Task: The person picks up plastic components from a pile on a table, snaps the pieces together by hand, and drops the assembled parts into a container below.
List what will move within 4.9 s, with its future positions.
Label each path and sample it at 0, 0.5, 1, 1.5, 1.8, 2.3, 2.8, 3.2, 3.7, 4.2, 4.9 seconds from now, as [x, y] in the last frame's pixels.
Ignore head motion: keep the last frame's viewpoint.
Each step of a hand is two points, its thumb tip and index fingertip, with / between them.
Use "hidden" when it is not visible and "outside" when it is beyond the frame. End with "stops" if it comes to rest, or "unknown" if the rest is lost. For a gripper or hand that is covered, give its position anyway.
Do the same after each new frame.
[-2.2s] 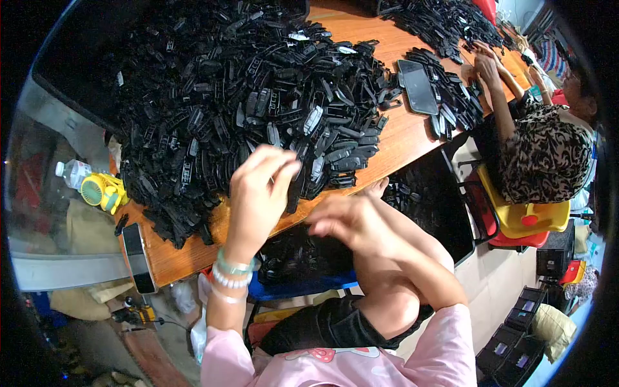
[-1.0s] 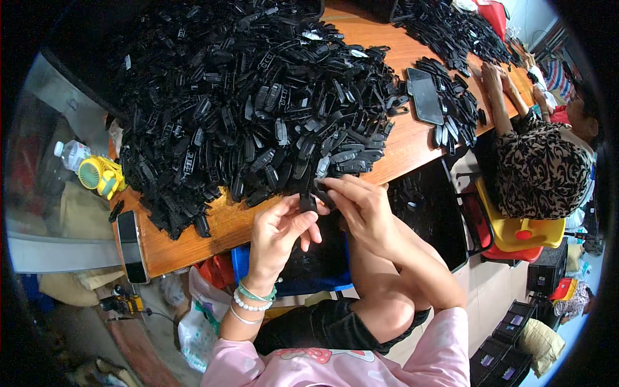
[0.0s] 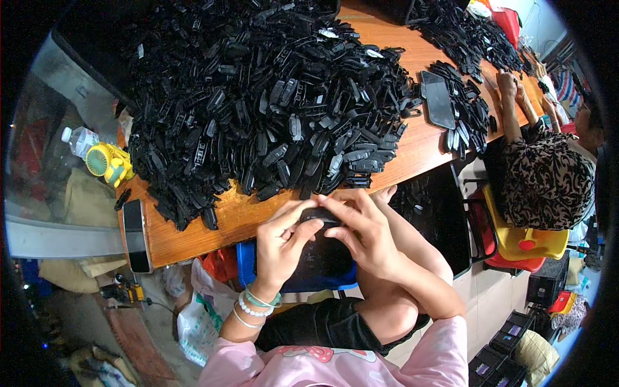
black plastic clip cover: hidden hidden hidden [313, 209] [325, 216] [330, 224] [329, 227] [326, 227] hidden hidden hidden
black plastic clip frame: hidden hidden hidden hidden [401, 121] [360, 216] [343, 228] [333, 228] hidden hidden hidden
black plastic clip cover: hidden hidden hidden hidden hidden hidden hidden hidden hidden [287, 202] [311, 210]
left hand: [318, 219]/[317, 206] [301, 185]/[296, 178] [284, 169]/[280, 170] [313, 218]/[313, 199] [326, 224]/[330, 216] [335, 234]/[324, 216] [330, 237]/[323, 219] [336, 233]/[330, 212] [312, 222]/[310, 212] [290, 219]/[294, 201] [309, 214]/[308, 197]
right hand: [323, 231]/[324, 199] [315, 249]/[315, 234] [373, 180]/[374, 171] [396, 136]/[388, 126] [398, 124]/[400, 117] [364, 221]/[351, 188] [348, 240]/[338, 213] [342, 238]/[333, 210] [330, 256]/[329, 239] [405, 145]/[398, 139] [404, 134]/[406, 126]

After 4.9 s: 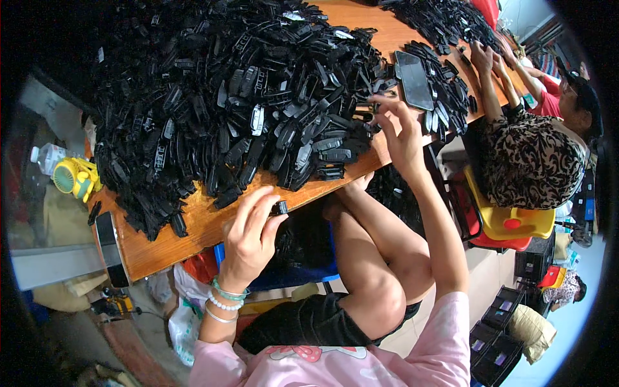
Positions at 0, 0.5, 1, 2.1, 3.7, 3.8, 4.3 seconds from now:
black plastic clip cover: [280, 208] [296, 218] [300, 215] hidden hidden hidden hidden
black plastic clip frame: [375, 112] [315, 217] [312, 221] hidden hidden hidden hidden
black plastic clip cover: hidden hidden hidden [319, 183] [306, 230] [303, 229] [302, 225]
black plastic clip frame: hidden [328, 173] [328, 173] [334, 177] [318, 226] [320, 227] [312, 226]
left hand: [278, 213]/[274, 195] [295, 226]/[290, 207] [305, 222]/[300, 201] [319, 197]/[327, 177] [312, 243]/[309, 227] [306, 241]/[303, 226] [306, 234]/[296, 223]
right hand: [376, 119]/[377, 110] [318, 226]/[307, 203] [306, 232]/[309, 198] [345, 175]/[339, 168] [322, 235]/[313, 206] [320, 235]/[309, 208] [313, 240]/[304, 211]

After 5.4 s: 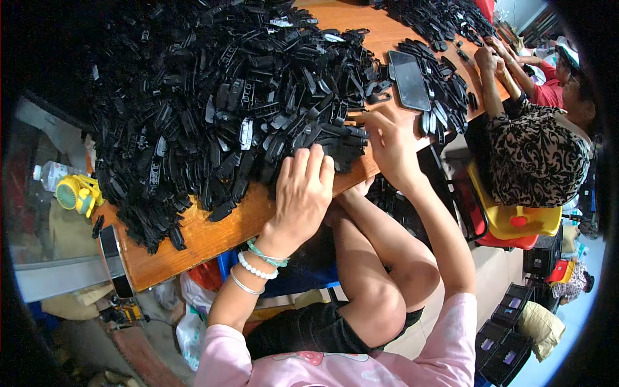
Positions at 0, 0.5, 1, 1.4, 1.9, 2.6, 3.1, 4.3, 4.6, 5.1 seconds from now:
black plastic clip cover: hidden [316, 213] [309, 221] [305, 223] [306, 227] [305, 238] hidden hidden hidden hidden
black plastic clip frame: hidden [373, 128] [334, 218] [323, 226] [318, 229] [317, 241] hidden hidden hidden hidden
black plastic clip cover: hidden hidden hidden hidden hidden hidden hidden [244, 231] [288, 238] [300, 245]
black plastic clip frame: hidden hidden hidden hidden hidden hidden hidden [362, 112] [346, 186] [315, 245]
left hand: [320, 177]/[326, 157] [327, 223]/[312, 207] [311, 233]/[305, 214] [310, 233]/[302, 214] [310, 236]/[299, 222] [299, 243]/[304, 228] [267, 198]/[281, 180] [246, 237]/[235, 233] [293, 247]/[284, 208] [303, 253]/[297, 234]
right hand: [368, 128]/[361, 120] [366, 136]/[373, 121] [341, 227]/[329, 213] [326, 238]/[315, 211] [328, 239]/[317, 215] [314, 247]/[317, 229] [320, 216]/[318, 209] [362, 108]/[361, 104] [351, 197]/[345, 176] [321, 257]/[306, 229]

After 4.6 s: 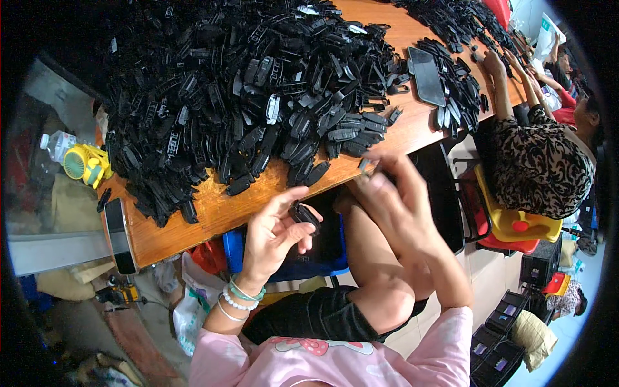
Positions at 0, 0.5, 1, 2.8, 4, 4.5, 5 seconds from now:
black plastic clip cover: [306, 216] [317, 223] [319, 223] hidden hidden hidden hidden
black plastic clip frame: [368, 166] [332, 224] [328, 224] hidden hidden hidden hidden
black plastic clip cover: hidden hidden hidden [314, 201] [321, 207] [329, 217] hidden
black plastic clip frame: hidden hidden hidden [394, 113] [331, 210] [338, 221] hidden
left hand: [311, 224]/[303, 186] [320, 232]/[315, 212] [331, 226]/[326, 210] [316, 211]/[305, 181] [322, 218]/[314, 211] [313, 225]/[322, 206] [327, 187]/[318, 168]
right hand: [372, 176]/[366, 156] [336, 237]/[325, 207] [334, 234]/[330, 205] [398, 104]/[383, 101] [335, 224]/[329, 195] [329, 232]/[334, 210] [359, 187]/[357, 176]

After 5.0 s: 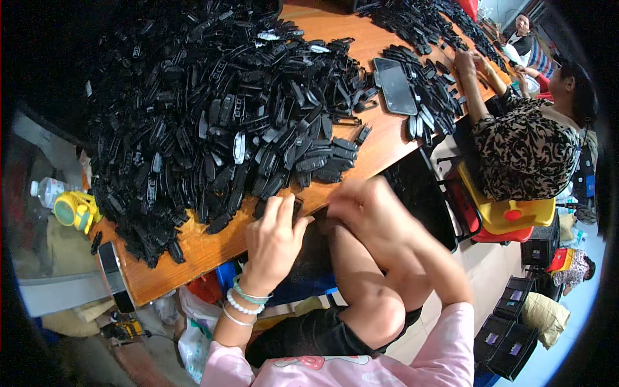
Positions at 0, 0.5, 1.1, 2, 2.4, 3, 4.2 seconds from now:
black plastic clip cover: [295, 207] [293, 216] [299, 226] [295, 231] [311, 231] hidden hidden
black plastic clip frame: hidden [370, 96] [325, 215] [305, 232] [318, 236] hidden hidden
black plastic clip frame: hidden hidden [348, 121] [348, 121] [348, 121] [354, 121] [331, 239]
left hand: [304, 215]/[292, 198] [296, 220]/[289, 208] [301, 236]/[292, 220] [306, 238]/[293, 215] [307, 245]/[313, 222] [329, 186]/[331, 176] [320, 247]/[313, 226]
right hand: [336, 211]/[332, 200] [378, 103]/[377, 96] [322, 235]/[318, 214] [316, 242]/[299, 211] [326, 238]/[321, 225] [369, 113]/[367, 112] [342, 244]/[328, 214]

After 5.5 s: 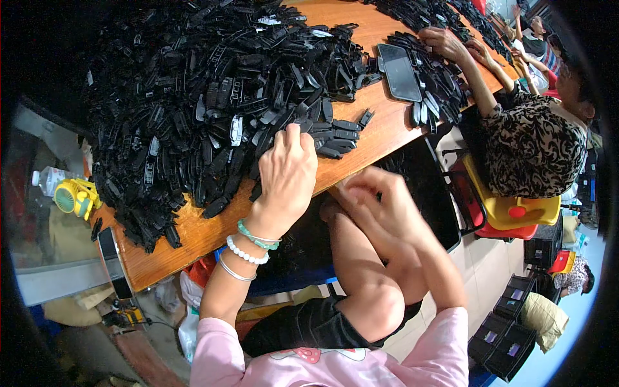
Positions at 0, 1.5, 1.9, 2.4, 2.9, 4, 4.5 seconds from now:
black plastic clip cover: hidden [305, 213] [306, 212] [308, 230] hidden hidden hidden
black plastic clip frame: hidden [326, 210] [319, 215] [319, 234] hidden hidden hidden
black plastic clip frame: hidden hidden hidden hidden hidden [328, 203] [315, 212]
left hand: [307, 153]/[302, 141] [305, 226]/[300, 204] [303, 221]/[298, 204] [301, 235]/[307, 216] [278, 182]/[266, 171] [306, 217]/[303, 200] [303, 221]/[294, 205]
right hand: [350, 194]/[348, 188] [332, 220]/[318, 192] [326, 228]/[313, 201] [316, 239]/[318, 218] [340, 162]/[337, 149] [327, 210]/[316, 190] [326, 221]/[310, 197]

